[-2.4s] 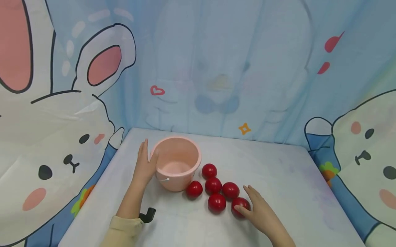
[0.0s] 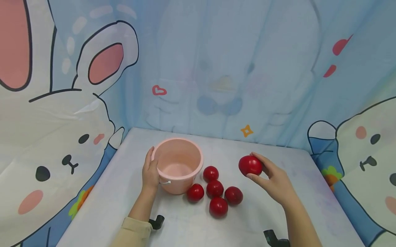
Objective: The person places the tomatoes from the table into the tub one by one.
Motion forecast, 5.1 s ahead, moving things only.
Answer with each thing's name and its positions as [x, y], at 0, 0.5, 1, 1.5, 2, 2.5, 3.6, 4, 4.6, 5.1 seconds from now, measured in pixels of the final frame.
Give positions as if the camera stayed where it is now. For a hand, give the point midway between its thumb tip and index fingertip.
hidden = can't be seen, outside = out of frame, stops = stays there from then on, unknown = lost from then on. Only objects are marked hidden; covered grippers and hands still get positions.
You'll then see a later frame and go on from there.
red tomato: [250, 166] [245, 156] [237, 144] [231, 142] [225, 144] [212, 141] [182, 143] [176, 147] [175, 155] [175, 159]
right hand: [259, 164] [254, 153] [246, 141] [240, 139] [235, 141] [222, 138] [192, 139] [186, 145] [183, 153] [183, 156]

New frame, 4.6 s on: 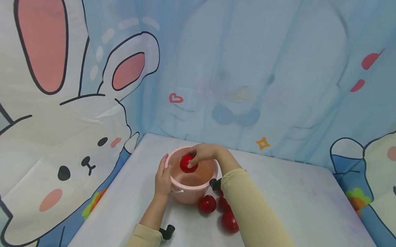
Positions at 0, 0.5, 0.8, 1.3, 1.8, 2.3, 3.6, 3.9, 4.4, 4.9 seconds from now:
red tomato: [189, 163] [186, 166] [187, 170] [201, 185] stops
right hand: [197, 161] [196, 165] [197, 167] [196, 164] [212, 157] [230, 163] [267, 179] [271, 186] [273, 192] [271, 197]

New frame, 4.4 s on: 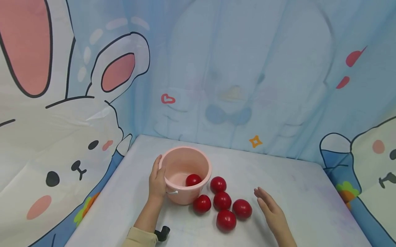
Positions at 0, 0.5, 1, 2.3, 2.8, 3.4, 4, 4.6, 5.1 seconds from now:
pink plastic tub: [185, 175] [185, 175] [184, 176] [181, 183] stops
red tomato: [242, 209] [242, 209] [242, 209] [242, 209] [242, 209] [242, 209] [242, 203] [243, 198] [244, 194]
left hand: [174, 159] [174, 159] [173, 159] [169, 167] stops
right hand: [267, 188] [265, 194] [265, 194] [261, 193] [250, 190] [248, 200] [249, 196] [250, 190] [253, 186]

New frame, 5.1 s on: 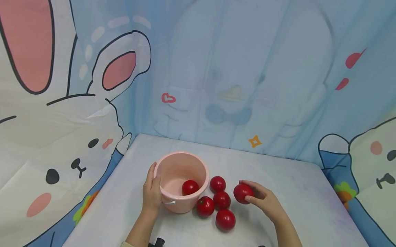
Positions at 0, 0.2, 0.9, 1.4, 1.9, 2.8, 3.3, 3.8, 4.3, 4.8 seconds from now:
red tomato: [244, 193] [244, 192] [244, 181] [242, 175] [237, 171] [219, 164] [212, 161] [205, 160] [199, 159] [194, 159]
right hand: [252, 185] [253, 184] [253, 175] [252, 169] [247, 165] [230, 159] [224, 156] [216, 154] [210, 153] [205, 152]

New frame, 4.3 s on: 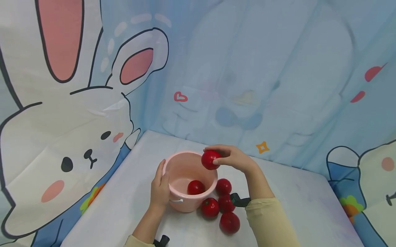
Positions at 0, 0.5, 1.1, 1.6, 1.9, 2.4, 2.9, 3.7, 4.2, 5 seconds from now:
red tomato: [211, 160] [206, 159] [199, 160] [191, 161] [187, 163] [183, 170] [185, 174] [181, 183] stops
right hand: [220, 155] [215, 154] [206, 154] [198, 157] [193, 161] [189, 169] [189, 173] [187, 170] [188, 166] [194, 161]

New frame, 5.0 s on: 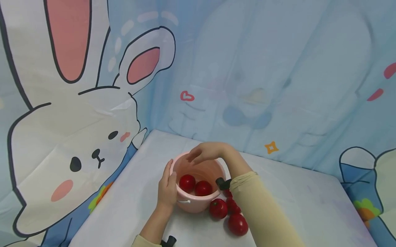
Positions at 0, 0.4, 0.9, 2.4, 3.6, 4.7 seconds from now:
right hand: [201, 161] [205, 158] [213, 156] [233, 156] [239, 171] [239, 181]

